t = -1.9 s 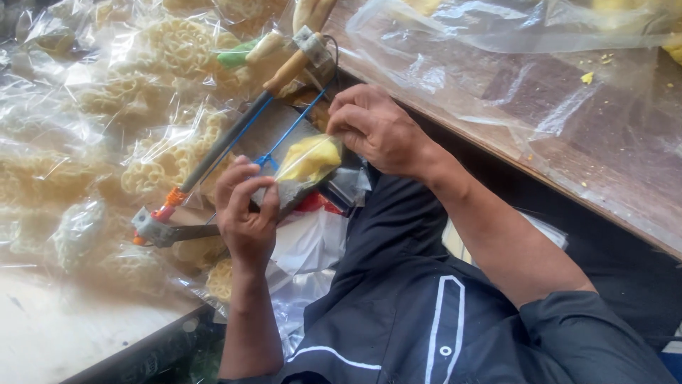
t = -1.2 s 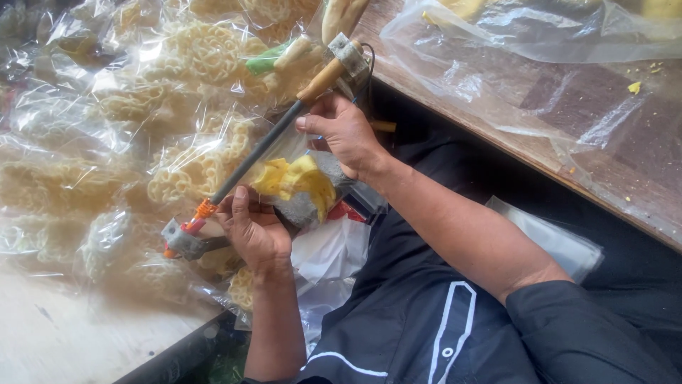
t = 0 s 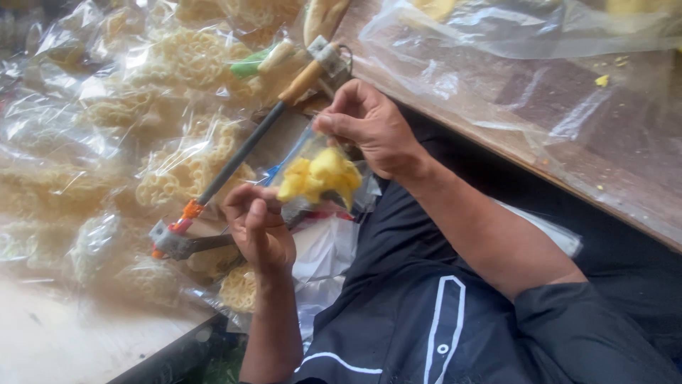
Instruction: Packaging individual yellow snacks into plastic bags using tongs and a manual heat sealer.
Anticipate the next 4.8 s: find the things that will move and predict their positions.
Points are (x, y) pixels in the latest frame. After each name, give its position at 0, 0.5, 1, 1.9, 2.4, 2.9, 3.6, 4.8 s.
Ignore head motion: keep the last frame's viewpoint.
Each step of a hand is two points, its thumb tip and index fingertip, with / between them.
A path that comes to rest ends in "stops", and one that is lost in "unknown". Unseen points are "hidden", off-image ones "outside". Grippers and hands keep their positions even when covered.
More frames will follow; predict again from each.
clear bag filled with yellow snacks: (318, 176) (501, 215) outside hidden hidden hidden hidden hidden
small metal tongs: hidden outside outside (536, 75) (554, 70) outside outside outside
small clear plastic bag: hidden hidden hidden hidden hidden (525, 251) (524, 246) (603, 173)
left hand: (258, 201)/(250, 190) (470, 195)/(479, 181) (360, 73)/(348, 64) (466, 177)/(471, 160) (442, 206)/(443, 191) (528, 243)/(544, 221) (542, 229)/(540, 220) (600, 170)/(590, 166)
right hand: (318, 120)/(336, 109) (498, 181)/(494, 175) outside (518, 97)/(517, 81) (536, 77)/(540, 61) outside outside outside

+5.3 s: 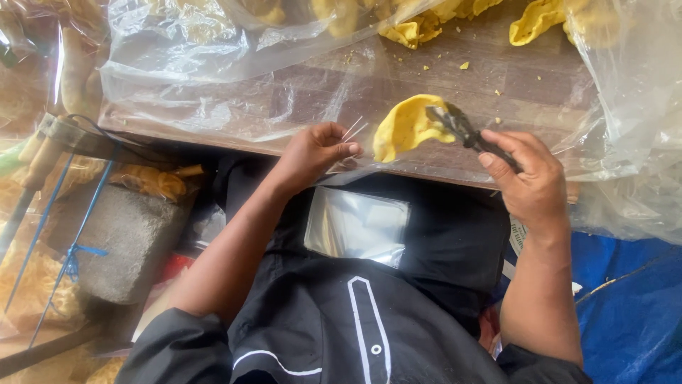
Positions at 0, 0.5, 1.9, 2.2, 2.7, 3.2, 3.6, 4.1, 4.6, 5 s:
small metal tongs: (469, 133) (415, 165) (431, 46) (493, 68) (517, 101) (496, 117) (493, 93) (465, 83) (450, 113) (438, 135)
small clear plastic bag: (357, 155) (360, 170) (310, 208) (306, 204) (307, 193) (308, 187) (311, 188) (333, 172) (354, 166) (354, 167)
large curled yellow snack: (410, 126) (369, 170) (307, 203) (306, 198) (306, 189) (308, 183) (309, 183) (331, 166) (354, 160) (353, 162)
small yellow snack: (409, 32) (409, 32) (409, 32) (409, 32) (409, 32) (409, 32) (409, 32) (427, 64) (398, 102) (382, 121)
oblong yellow snack: hidden hidden (473, 12) (473, 12) (494, 71) (503, 71) (577, 103) stops
left hand: (360, 149)/(354, 148) (363, 156)/(364, 140) (287, 203)/(312, 181) (298, 210)/(311, 179) (304, 211)/(310, 174) (307, 207)/(307, 166) (311, 208)/(308, 168) (332, 197)/(318, 144) (344, 185)/(347, 138) (344, 183)/(352, 143)
right hand: (484, 154)/(486, 134) (437, 180)/(435, 158) (439, 63)/(446, 46) (497, 87)/(515, 71) (520, 126)/(541, 107) (503, 133)/(515, 113) (512, 115)/(511, 114) (481, 103)/(481, 98) (472, 138)/(472, 120) (456, 153)/(457, 128)

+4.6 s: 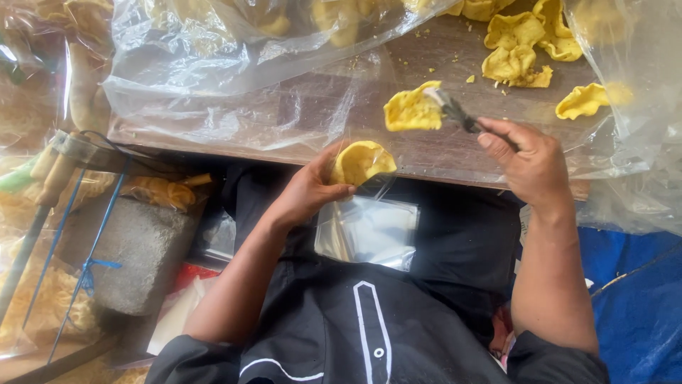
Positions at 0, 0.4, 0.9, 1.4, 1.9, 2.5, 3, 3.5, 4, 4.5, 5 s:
small metal tongs: (458, 114) (447, 137) (420, 166) (476, 111) (452, 126) (452, 126) (452, 126) (452, 126) (452, 126) (452, 126) hidden
small clear plastic bag: (364, 171) (364, 171) (377, 178) (374, 171) (374, 180) (335, 182) (300, 186) (275, 183) (224, 197) (135, 241) (95, 275)
large curled yellow snack: (362, 163) (362, 166) (371, 180) (369, 180) (372, 185) (335, 188) (298, 191) (268, 188) (219, 203) (135, 243) (89, 279)
small yellow snack: (413, 109) (401, 130) (392, 166) (386, 152) (379, 168) (334, 170) (287, 174) (257, 184) (207, 201) (130, 242) (84, 273)
left hand: (355, 190)/(355, 142) (355, 188)/(361, 147) (368, 195)/(370, 142) (359, 174)/(359, 133) (368, 169)/(371, 138) (324, 149)/(317, 142) (277, 155)/(279, 151) (231, 162)/(242, 158) (166, 196)/(167, 200) (99, 270)/(86, 266) (56, 315)/(49, 313)
right hand: (482, 139)/(481, 121) (468, 155)/(468, 130) (445, 175)/(436, 154) (498, 138)/(501, 105) (379, 151)/(380, 143) (348, 152)/(346, 141) (303, 154)/(306, 145) (308, 140)/(304, 144) (233, 145)/(249, 147) (130, 206)/(117, 189) (84, 235)/(74, 231)

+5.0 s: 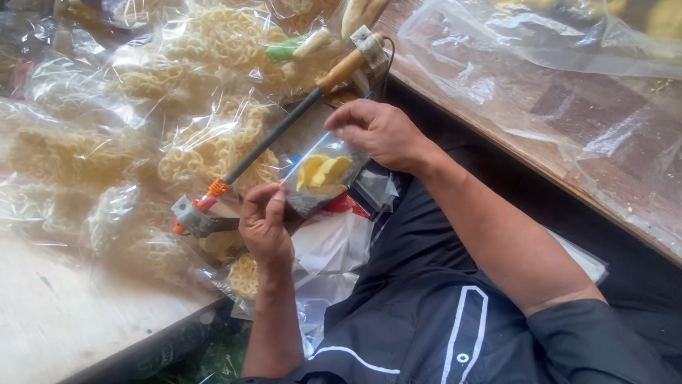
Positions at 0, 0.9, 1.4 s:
small clear plastic bag: (323, 173) (308, 173) (310, 170)
small yellow snack: (332, 170) (317, 166) (319, 163)
left hand: (280, 189)/(276, 185) (257, 179)/(248, 186) (255, 177)/(247, 185)
right hand: (335, 135)/(329, 127) (316, 114)/(335, 108) (317, 111)/(336, 107)

